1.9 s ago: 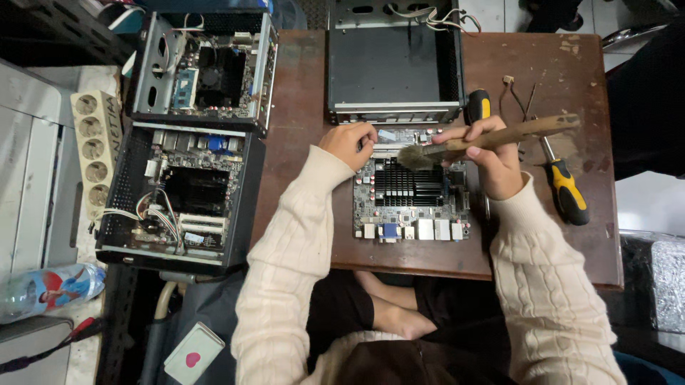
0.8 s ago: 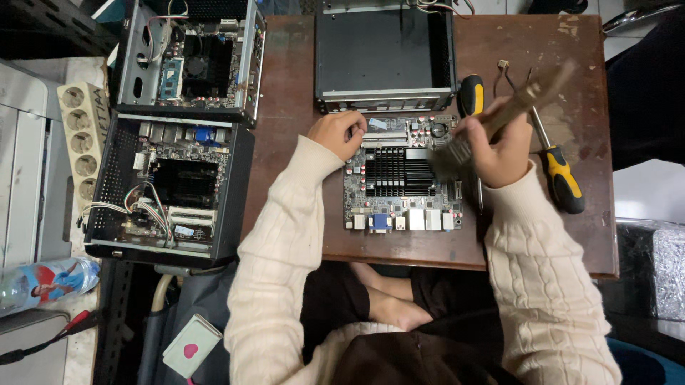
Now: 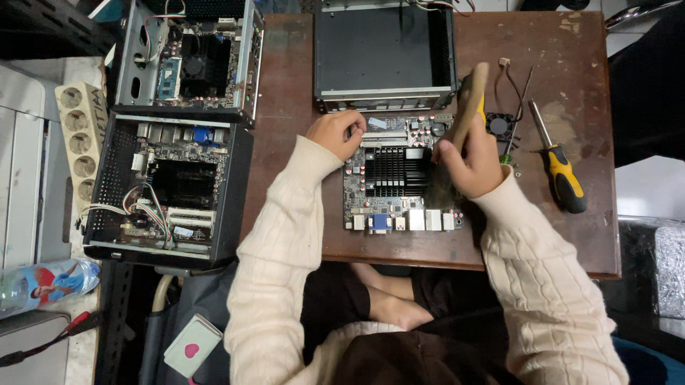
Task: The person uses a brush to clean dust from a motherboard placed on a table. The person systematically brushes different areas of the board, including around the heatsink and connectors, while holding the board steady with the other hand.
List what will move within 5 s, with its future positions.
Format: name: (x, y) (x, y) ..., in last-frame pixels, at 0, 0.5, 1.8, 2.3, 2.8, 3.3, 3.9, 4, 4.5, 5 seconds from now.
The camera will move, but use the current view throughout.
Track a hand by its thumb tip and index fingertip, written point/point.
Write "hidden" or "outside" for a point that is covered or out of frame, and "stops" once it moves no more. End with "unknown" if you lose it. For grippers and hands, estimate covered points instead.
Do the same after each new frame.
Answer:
wooden-handled paintbrush: (460, 134) (469, 126) (420, 171) (425, 170) (399, 189) (391, 204) (436, 131) (423, 143) (426, 142) (443, 139)
right hand: (442, 137)/(452, 130) (453, 135)/(463, 119) (404, 186)/(404, 173) (413, 175)/(436, 161) (394, 196)/(394, 180) (387, 212)/(381, 199) (434, 139)/(436, 130) (408, 148)/(410, 139) (414, 148)/(419, 138) (434, 139)/(439, 132)

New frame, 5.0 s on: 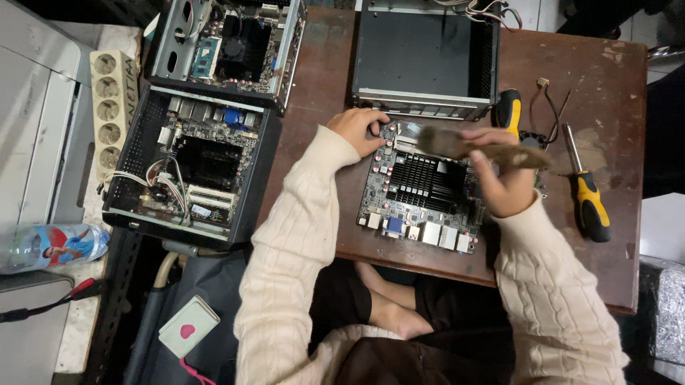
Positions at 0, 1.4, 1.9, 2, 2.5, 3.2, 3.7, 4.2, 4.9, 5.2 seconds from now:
wooden-handled paintbrush: (479, 151) (479, 143) (496, 143) (527, 142) (524, 145) (553, 146) (570, 144) (562, 134) (542, 150) (527, 152)
left hand: (380, 143)/(386, 126) (380, 144)/(386, 125) (379, 144)/(385, 125) (379, 144)/(385, 126) (380, 145)/(386, 127) (386, 139)/(399, 120) (400, 148)/(403, 141) (399, 149)/(400, 142) (400, 158)/(396, 143) (401, 159)/(395, 143)
right hand: (471, 150)/(476, 143) (466, 142)/(475, 138) (485, 137)/(494, 137) (517, 136)/(528, 134) (523, 140)/(535, 131) (551, 137)/(556, 130) (573, 134)/(583, 126) (560, 123)/(555, 122) (531, 143)/(533, 138) (509, 143)/(514, 141)

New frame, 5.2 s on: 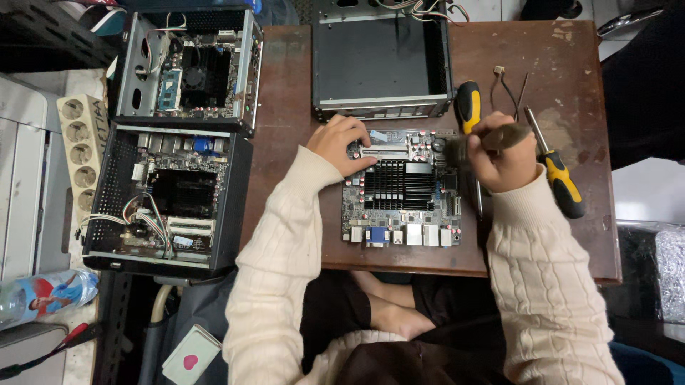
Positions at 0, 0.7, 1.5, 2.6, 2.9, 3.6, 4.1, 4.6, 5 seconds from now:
wooden-handled paintbrush: (487, 142) (491, 133) (506, 127) (494, 129) (495, 136) (497, 133) (498, 136) (487, 136) (478, 135)
right hand: (469, 136)/(474, 133) (479, 131)/(480, 116) (491, 121)/(503, 108) (480, 122)/(485, 119) (488, 128)/(487, 135) (481, 128)/(486, 120) (483, 129)/(485, 119) (474, 130)/(480, 116) (462, 134)/(465, 126)

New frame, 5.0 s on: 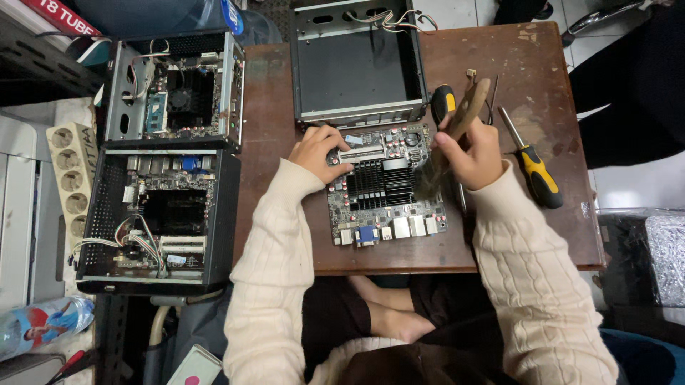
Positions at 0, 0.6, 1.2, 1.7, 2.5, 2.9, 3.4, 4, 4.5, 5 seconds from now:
wooden-handled paintbrush: (452, 136) (450, 148) (451, 157) (443, 154) (460, 148) (453, 143) stops
right hand: (436, 136)/(439, 129) (432, 148)/(441, 149) (430, 158)/(435, 159) (421, 160)/(431, 156) (436, 152)/(440, 148) (437, 139)/(447, 138) (436, 139)/(439, 134) (435, 135)/(439, 139) stops

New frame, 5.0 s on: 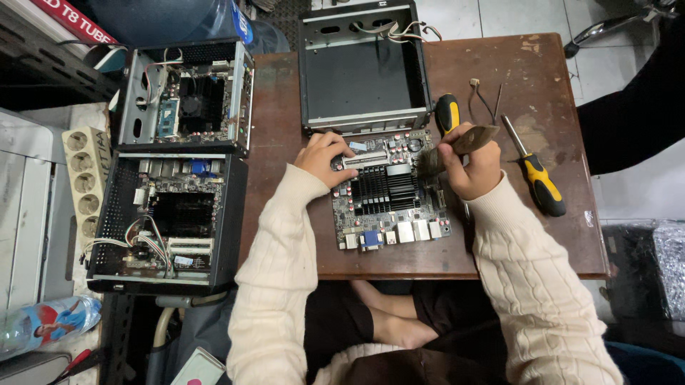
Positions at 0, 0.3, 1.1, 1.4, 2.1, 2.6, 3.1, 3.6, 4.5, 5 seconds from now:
wooden-handled paintbrush: (456, 149) (455, 148) (455, 147) (455, 147) (456, 143) (460, 148) (458, 141) (467, 139) (458, 151) (463, 144)
right hand: (442, 140)/(443, 143) (442, 143)/(443, 142) (442, 142)/(443, 141) (443, 142)/(444, 141) (446, 135)/(451, 141) (445, 142)/(448, 138) (446, 133)/(450, 139) (458, 127)/(466, 124) (442, 152)/(444, 146) (448, 134)/(461, 148)

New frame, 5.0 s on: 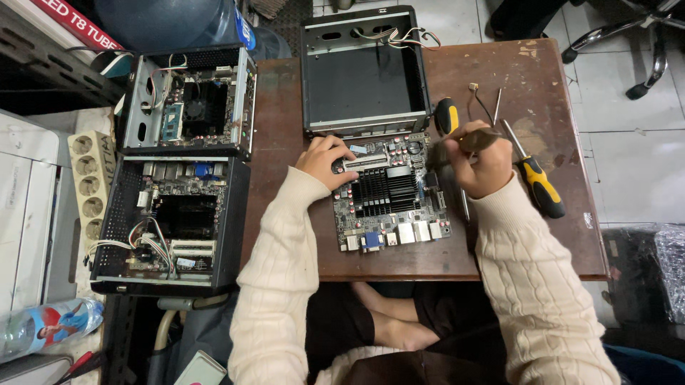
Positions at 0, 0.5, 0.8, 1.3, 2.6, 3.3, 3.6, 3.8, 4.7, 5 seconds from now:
wooden-handled paintbrush: (462, 147) (455, 155) (447, 162) (461, 143) (455, 152) stops
right hand: (447, 137)/(460, 151) (434, 162)/(433, 158) (432, 164)/(427, 161) (446, 139)/(450, 133) (438, 149)/(441, 144) (435, 144)/(442, 139) (441, 146)/(445, 143) (441, 148)/(442, 150) (441, 148)/(439, 146) (441, 147)/(441, 143)

